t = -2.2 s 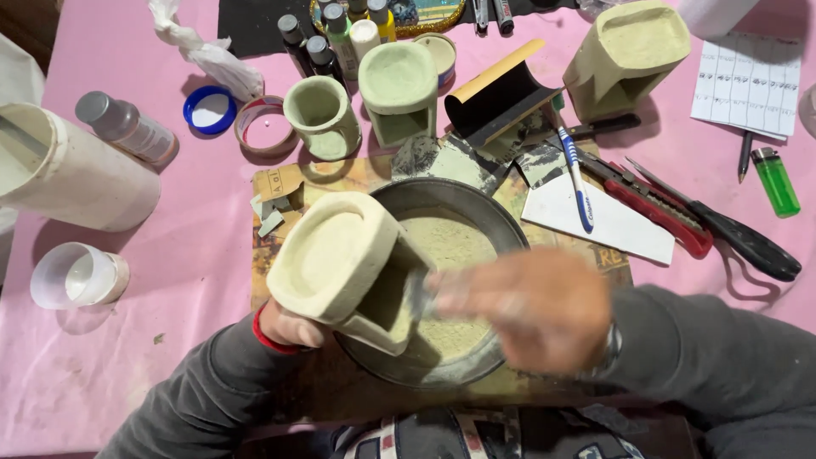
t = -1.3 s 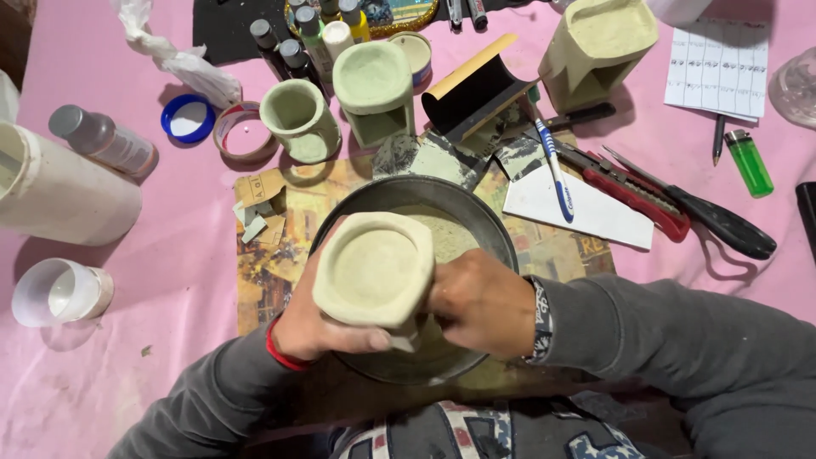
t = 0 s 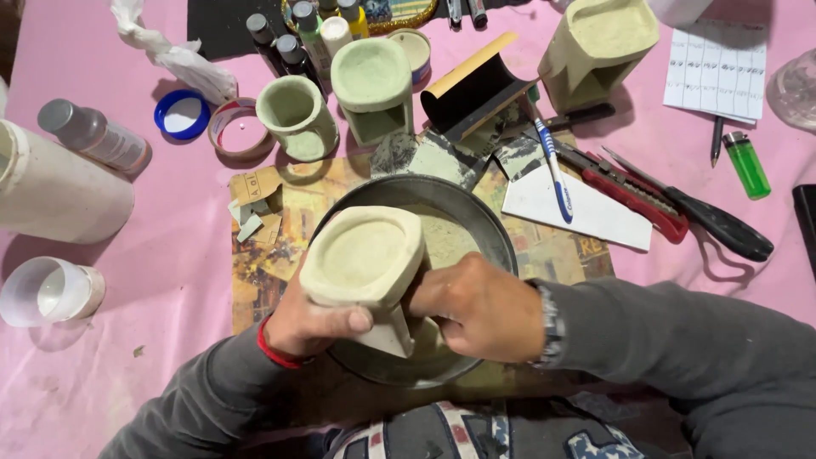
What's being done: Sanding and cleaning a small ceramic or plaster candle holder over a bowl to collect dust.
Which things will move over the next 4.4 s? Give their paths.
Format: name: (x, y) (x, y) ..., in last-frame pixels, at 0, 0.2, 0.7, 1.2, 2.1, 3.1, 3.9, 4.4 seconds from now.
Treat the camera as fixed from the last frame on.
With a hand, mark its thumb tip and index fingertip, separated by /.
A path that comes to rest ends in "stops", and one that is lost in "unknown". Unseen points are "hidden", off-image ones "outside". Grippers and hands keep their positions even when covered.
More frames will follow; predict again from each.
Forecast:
square cream plaster candle holder: (365, 273) (362, 268) (355, 264) (367, 267) (316, 242) (363, 259) (365, 243) (354, 235)
small folded gray sandpaper piece: hidden hidden hidden hidden (404, 264) (416, 289) (387, 286) (374, 285)
left hand: (364, 319)/(378, 227) (362, 326)/(376, 219) (349, 322)/(355, 208) (370, 319)/(376, 217) (281, 275)/(315, 187) (293, 237)/(349, 197) (320, 220)/(375, 191) (303, 215)/(363, 179)
right hand: (447, 323)/(406, 310) (446, 318)/(404, 309) (456, 321)/(416, 317) (436, 321)/(410, 311) (486, 288)/(422, 275) (448, 309)/(427, 265) (412, 276)/(395, 267) (428, 291)/(391, 284)

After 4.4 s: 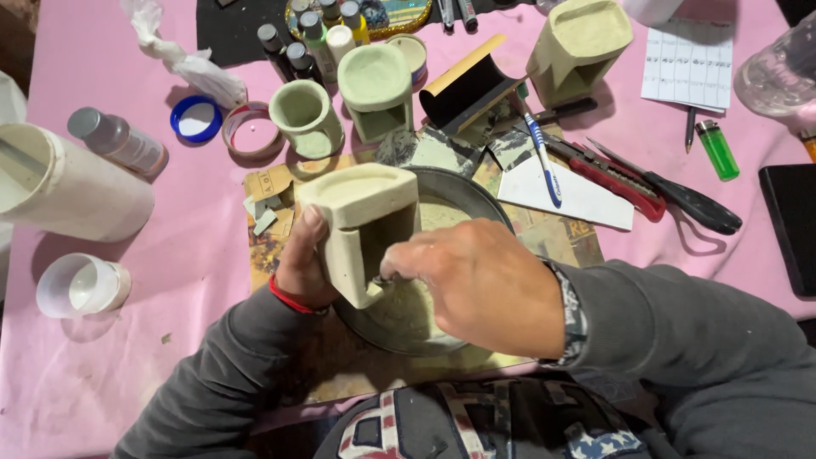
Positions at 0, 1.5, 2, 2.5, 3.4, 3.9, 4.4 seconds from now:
small folded gray sandpaper piece: (381, 279) hidden (385, 254) hidden hidden hidden hidden
left hand: (311, 211)/(368, 177) (307, 217)/(349, 167) (304, 218)/(341, 171) (313, 225)/(348, 171) (314, 237)/(354, 177) (309, 222)/(352, 173) (327, 232)/(360, 176)
right hand: (434, 283)/(398, 277) (419, 296)/(386, 276) (433, 280)/(389, 257) (424, 287)/(386, 270) (425, 299)/(384, 281) (422, 293)/(380, 274) (411, 277)/(382, 267)

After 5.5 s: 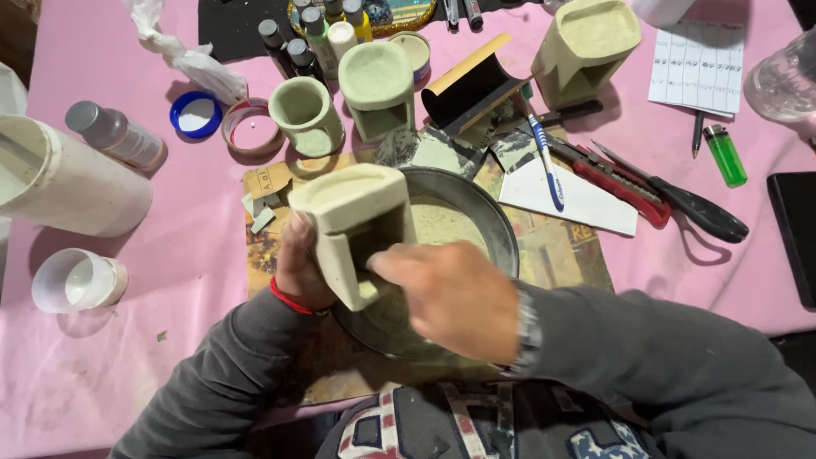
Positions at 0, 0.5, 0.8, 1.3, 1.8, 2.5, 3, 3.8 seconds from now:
square cream plaster candle holder: (353, 233) (347, 236) (355, 239) (364, 240) (363, 238) (368, 241) (356, 235) (365, 239)
left hand: (295, 219)/(356, 176) (270, 202)/(348, 179) (283, 201)/(355, 180) (309, 219)/(369, 187) (306, 218)/(364, 186) (305, 224)/(359, 186) (313, 217)/(362, 182) (327, 227)/(365, 187)
right hand: (413, 292)/(371, 257) (511, 288)/(471, 260) (482, 284)/(459, 265) (393, 273)/(379, 270) (383, 292)/(365, 281) (397, 304)/(363, 292) (388, 272)/(374, 265) (396, 279)/(383, 274)

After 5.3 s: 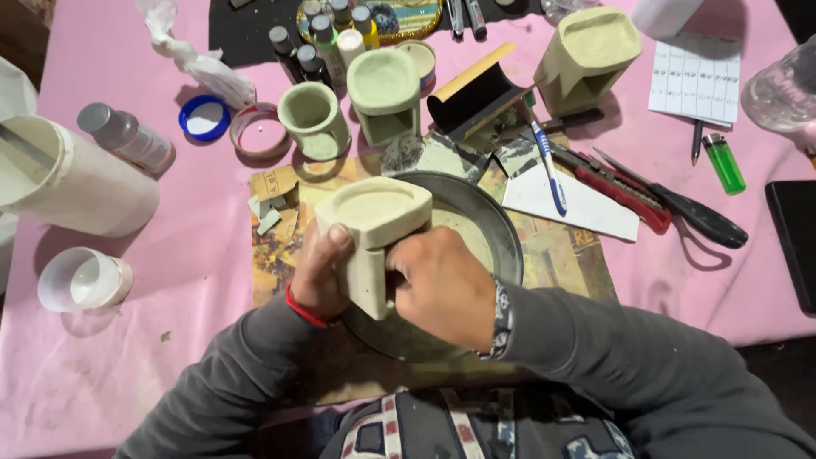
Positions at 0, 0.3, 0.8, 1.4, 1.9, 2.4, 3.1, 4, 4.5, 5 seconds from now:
square cream plaster candle holder: (372, 240) (368, 240) (345, 245) (359, 262) (345, 274) (355, 260) (359, 256) (353, 254) (360, 258) (357, 248)
small folded gray sandpaper piece: hidden (382, 293) (463, 260) (481, 272) (454, 259) (458, 260) (447, 250) (374, 300) hidden hidden
left hand: (339, 230)/(378, 189) (326, 225)/(371, 183) (273, 207)/(351, 184) (294, 247)/(352, 204) (265, 258)/(343, 212) (281, 233)/(347, 195) (298, 230)/(347, 198) (297, 245)/(354, 194) (317, 260)/(362, 197) (315, 239)/(357, 187)
right hand: (403, 284)/(397, 277) (423, 303)/(383, 287) (495, 271)/(470, 252) (477, 283)/(476, 265) (450, 275)/(437, 262) (456, 249)/(432, 236) (462, 251)/(432, 235) (412, 310)/(381, 292) (420, 317)/(391, 313) (415, 298)/(387, 291)

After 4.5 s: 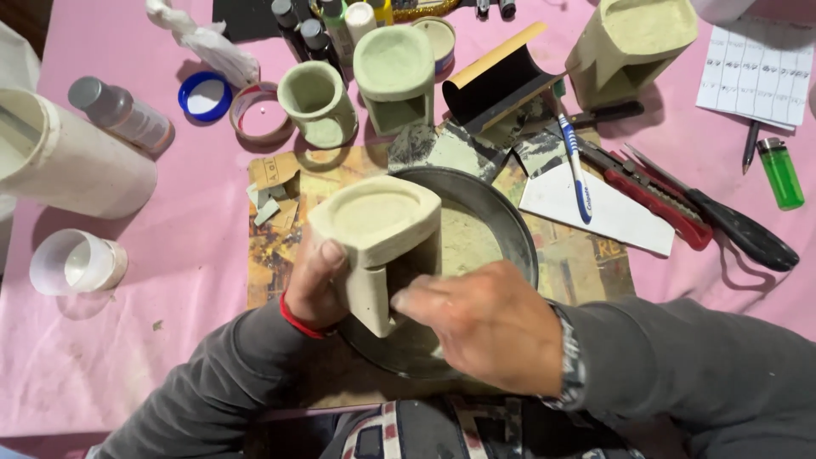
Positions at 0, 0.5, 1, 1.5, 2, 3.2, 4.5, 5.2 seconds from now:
square cream plaster candle holder: (376, 250) (374, 239) (381, 246) (364, 230) (381, 245) (371, 242) (383, 250) (392, 260)
left hand: (333, 250)/(383, 188) (333, 229)/(377, 178) (345, 234)/(386, 193) (327, 223)/(367, 176) (346, 229)/(387, 190) (328, 225)/(377, 184) (344, 238)/(383, 189) (354, 241)/(399, 205)
right hand: (433, 314)/(404, 308) (430, 294)/(401, 285) (434, 303)/(413, 294) (424, 292)/(389, 280) (437, 296)/(407, 285) (446, 315)/(391, 297) (446, 315)/(400, 307) (438, 316)/(414, 311)

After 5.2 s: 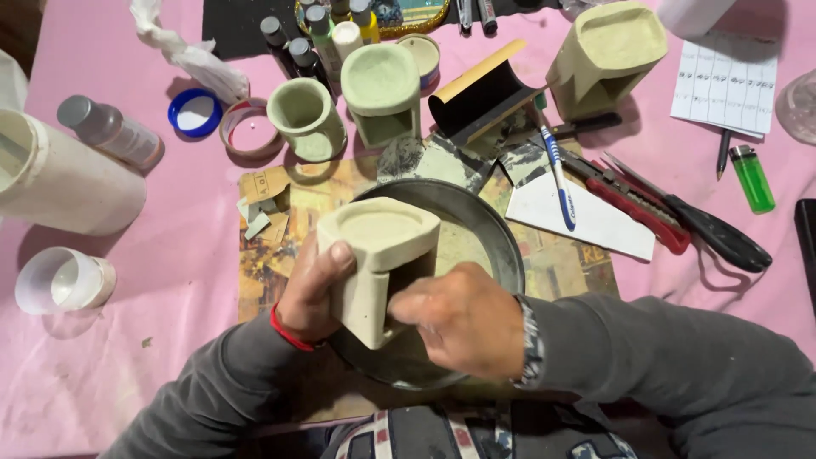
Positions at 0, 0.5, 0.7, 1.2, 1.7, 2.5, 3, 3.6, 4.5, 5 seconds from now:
square cream plaster candle holder: (380, 266) (362, 251) (379, 263) (362, 250) (379, 260) (348, 254) (367, 250) (365, 236) (371, 258) (392, 274)
small folded gray sandpaper piece: hidden (379, 313) (379, 312) (381, 308) (396, 294) (424, 267) (410, 272) hidden hidden hidden
left hand: (341, 248)/(385, 212) (320, 241)/(365, 192) (345, 246)/(384, 207) (323, 235)/(367, 192) (341, 241)/(386, 205) (267, 218)/(352, 191) (304, 225)/(356, 194) (360, 269)/(353, 176) (340, 221)/(386, 216) (366, 230)/(406, 226)
right hand: (427, 321)/(403, 316) (425, 327)/(385, 308) (426, 320)/(407, 313) (431, 317)/(383, 305) (435, 311)/(407, 310) (468, 281)/(430, 261) (450, 282)/(426, 261) (423, 289)/(412, 287) (448, 293)/(415, 277) (455, 307)/(428, 291)

